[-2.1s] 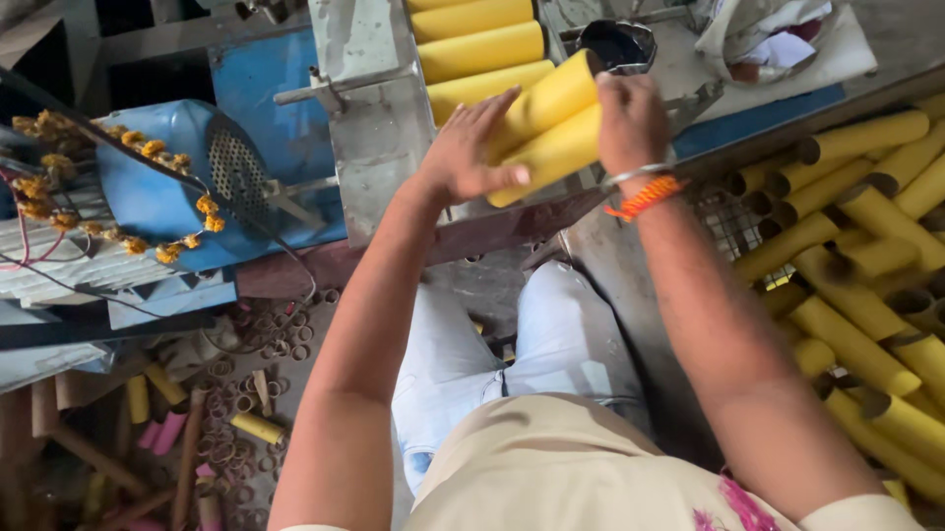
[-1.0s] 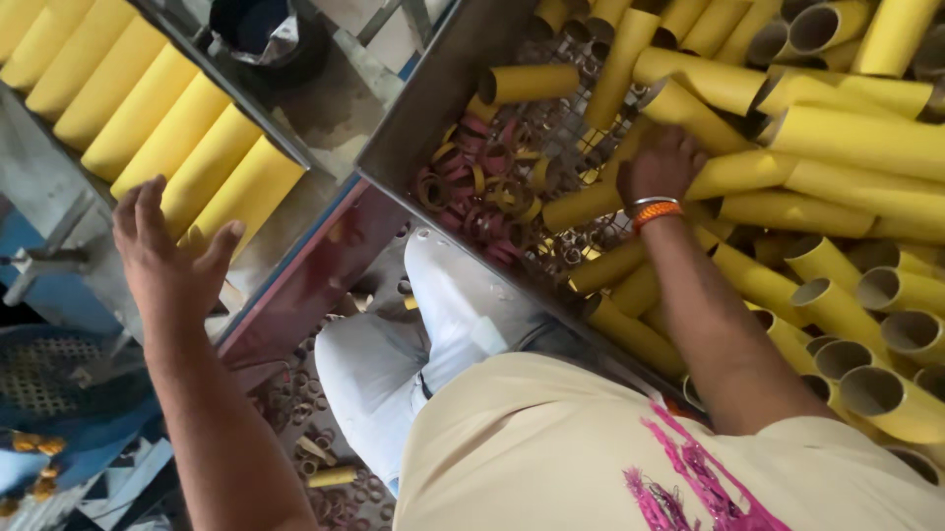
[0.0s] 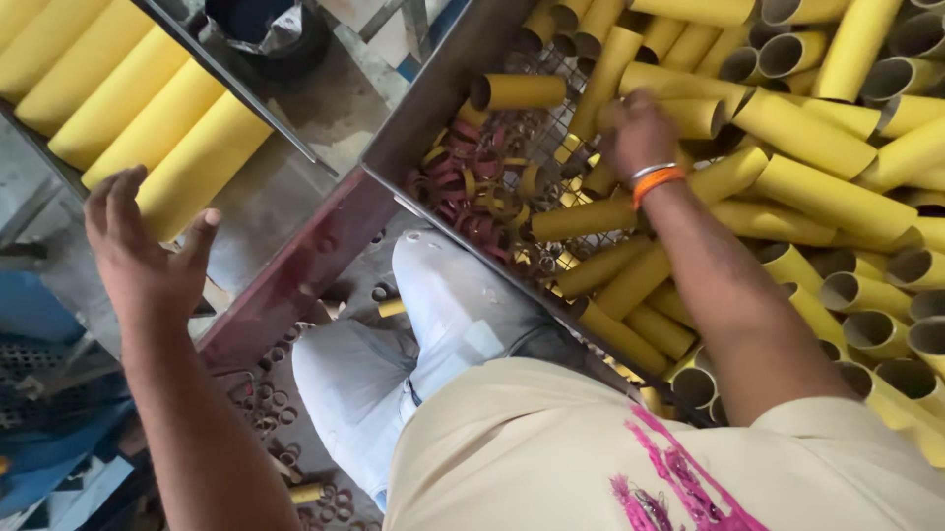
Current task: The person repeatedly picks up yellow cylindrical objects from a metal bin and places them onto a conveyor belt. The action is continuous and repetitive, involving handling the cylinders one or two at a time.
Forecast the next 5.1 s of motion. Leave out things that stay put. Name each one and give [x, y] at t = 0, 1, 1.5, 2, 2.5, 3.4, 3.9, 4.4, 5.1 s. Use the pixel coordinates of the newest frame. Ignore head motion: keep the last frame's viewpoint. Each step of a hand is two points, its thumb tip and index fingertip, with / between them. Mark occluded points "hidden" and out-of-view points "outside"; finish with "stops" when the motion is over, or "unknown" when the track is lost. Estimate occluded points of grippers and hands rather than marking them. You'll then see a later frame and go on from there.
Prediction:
yellow cardboard tube: hidden [588, 146] [522, 65] [133, 184] [207, 139] [110, 112] stops
yellow cardboard tube: hidden hidden [599, 171] [333, 203] [263, 184] [140, 143] stops
left hand: [215, 223]/[144, 192] [220, 216]/[145, 184] [217, 228]/[109, 175] [88, 235]/outside [164, 178]/[119, 161] [147, 194]/[85, 176] [150, 194]/[99, 182] [137, 191]/[83, 183] [114, 210]/[19, 159]
right hand: [620, 135]/[620, 108] [585, 180]/[606, 151] [542, 119]/[556, 58] [232, 146]/[177, 47] [233, 127]/[233, 102] [523, 111]/[536, 53] [521, 94]/[563, 34] [502, 106]/[500, 100] outside

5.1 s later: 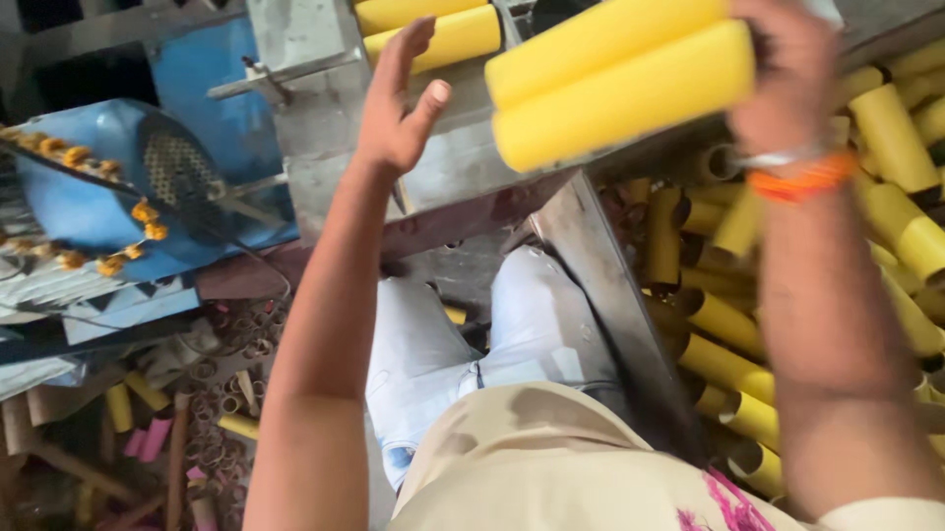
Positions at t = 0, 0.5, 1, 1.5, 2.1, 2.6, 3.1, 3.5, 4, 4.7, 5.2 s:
pair of yellow cardboard tubes: [620, 74] [480, 90] [473, 54] [473, 54] [473, 54] [473, 54] [473, 54] [473, 54] hidden hidden hidden
pair of yellow cardboard tubes: hidden hidden hidden [758, 179] [560, 89] [497, 109] [473, 47] stops
pair of yellow cardboard tubes: hidden hidden hidden hidden hidden hidden hidden hidden [827, 115] [485, 105] [494, 93]
left hand: [457, 95]/[424, 22] [471, 141]/[449, 61] [457, 111]/[434, 58] [460, 105]/[436, 62] [489, 132]/[457, 39] [480, 153]/[460, 70] [480, 139]/[465, 69] [482, 137]/[466, 68] [480, 118]/[448, 59] [479, 167]/[464, 56] [479, 143]/[459, 64]
right hand: [705, 38]/[693, 27] [686, 101]/[682, 83] [706, 222]/[708, 201] [763, 179]/[773, 185] [637, 69]/[623, 37] [733, 141]/[733, 129] [640, 190]/[669, 174] [686, 193]/[697, 182] [905, 116]/[917, 111] [525, 64]/[543, 64] [728, 195]/[741, 177]

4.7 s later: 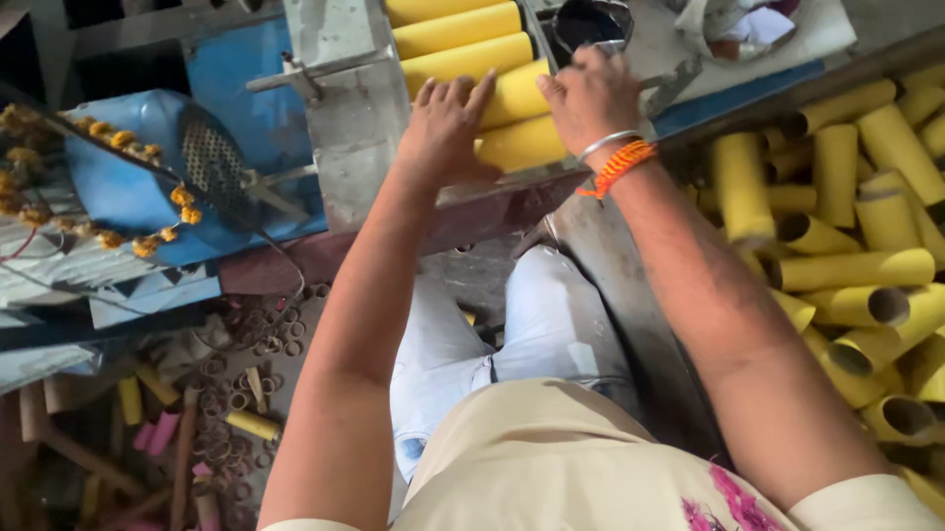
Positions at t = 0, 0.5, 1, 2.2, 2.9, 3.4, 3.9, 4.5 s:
pair of yellow cardboard tubes: [509, 121] [519, 109] [512, 65] [512, 65] [512, 65] [512, 65] [512, 65] hidden
pair of yellow cardboard tubes: hidden hidden hidden [618, 122] [511, 129] [504, 107] stops
left hand: [499, 179]/[489, 73] [500, 157]/[485, 81] [501, 149]/[489, 86] [492, 111]/[473, 70] [502, 176]/[491, 89] [504, 162]/[496, 98] [506, 158]/[495, 95] [512, 126]/[482, 76]
right hand: [548, 82]/[565, 82] [742, 215]/[754, 198] [752, 214]/[741, 204] [696, 96]/[703, 46] [727, 161]/[732, 151] [636, 211]/[649, 200] [676, 210]/[678, 204] [863, 167]/[872, 139]

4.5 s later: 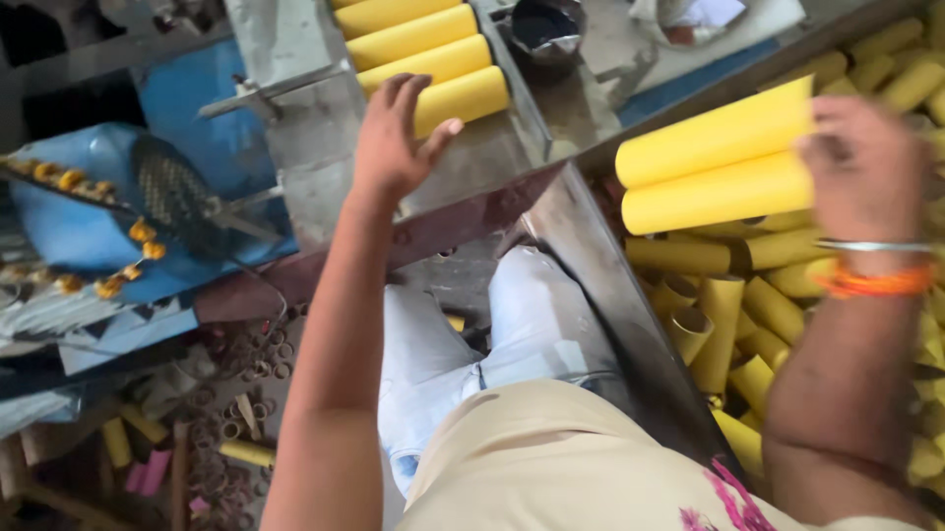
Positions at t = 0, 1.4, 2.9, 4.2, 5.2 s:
pair of yellow cardboard tubes: [719, 159] [482, 118] [455, 44] stops
pair of yellow cardboard tubes: hidden hidden [743, 182] [472, 118] [438, 61]
left hand: [457, 123]/[423, 75] [466, 178]/[437, 94] [465, 132]/[433, 74] [466, 170]/[446, 80] [456, 139]/[440, 75]
right hand: [794, 140]/[801, 113] [717, 154]/[721, 140] [822, 173]/[824, 158] [673, 88]/[669, 78] [658, 289]/[653, 273]

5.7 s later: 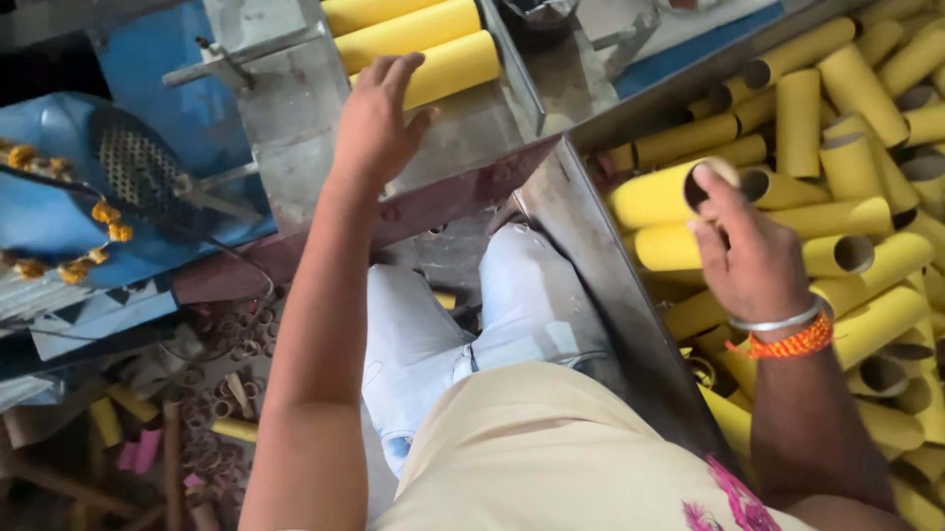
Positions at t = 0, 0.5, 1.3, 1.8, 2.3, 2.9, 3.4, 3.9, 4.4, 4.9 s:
pair of yellow cardboard tubes: [672, 218] [635, 118] [460, 101] [429, 52] stops
pair of yellow cardboard tubes: hidden hidden hidden hidden [606, 225] [626, 233] [740, 107] [503, 64] [471, 91] [423, 43]
left hand: [431, 114]/[420, 55] [411, 103]/[421, 83] [453, 159]/[425, 61] [444, 137]/[419, 55] [436, 135]/[419, 64] [447, 122]/[422, 53] [447, 102]/[409, 43] [467, 135]/[414, 23] [453, 164]/[421, 56] [443, 132]/[413, 34]
right hand: [717, 212]/[729, 168] [728, 98]/[765, 57] [595, 48]/[605, 32] [624, 248]/[626, 209] [607, 189]/[612, 170] [621, 203]/[625, 175] [834, 78]/[842, 24] [550, 19]/outside [647, 58]/[656, 41] [640, 220]/[648, 205]

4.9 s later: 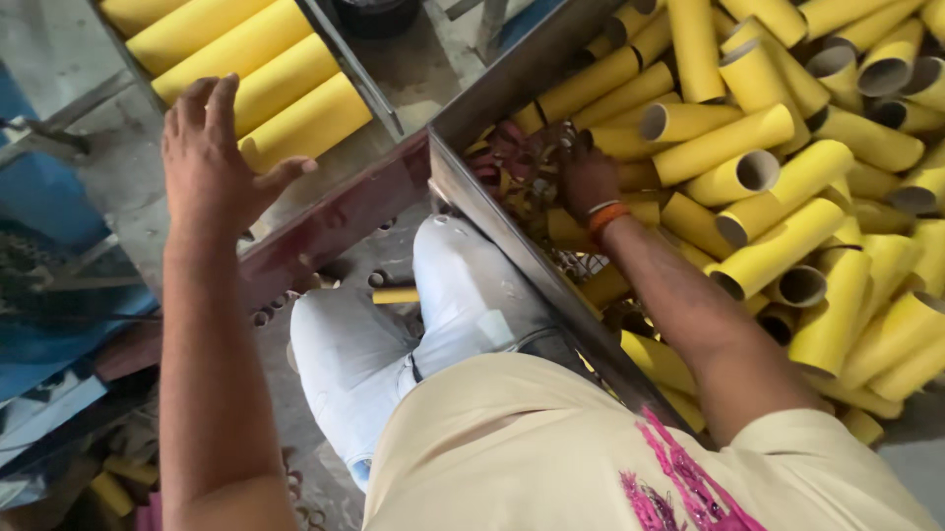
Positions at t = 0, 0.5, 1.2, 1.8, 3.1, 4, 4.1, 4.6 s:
pair of yellow cardboard tubes: hidden hidden [602, 136] [383, 83] [256, 93] stops
pair of yellow cardboard tubes: hidden hidden hidden hidden hidden [559, 1] [481, 18] [375, 71]
left hand: [310, 168]/[227, 82] [303, 164]/[228, 93] [292, 155]/[220, 93] [250, 137]/[229, 106] [291, 174]/[235, 110] [238, 158]/[255, 136] [240, 152]/[246, 128] [286, 159]/[195, 71]
right hand: [564, 172]/[568, 154] [580, 151]/[586, 148] [647, 100]/[638, 92] [453, 33]/[437, 15] [593, 166]/[596, 157] outside outside [433, 21]/outside

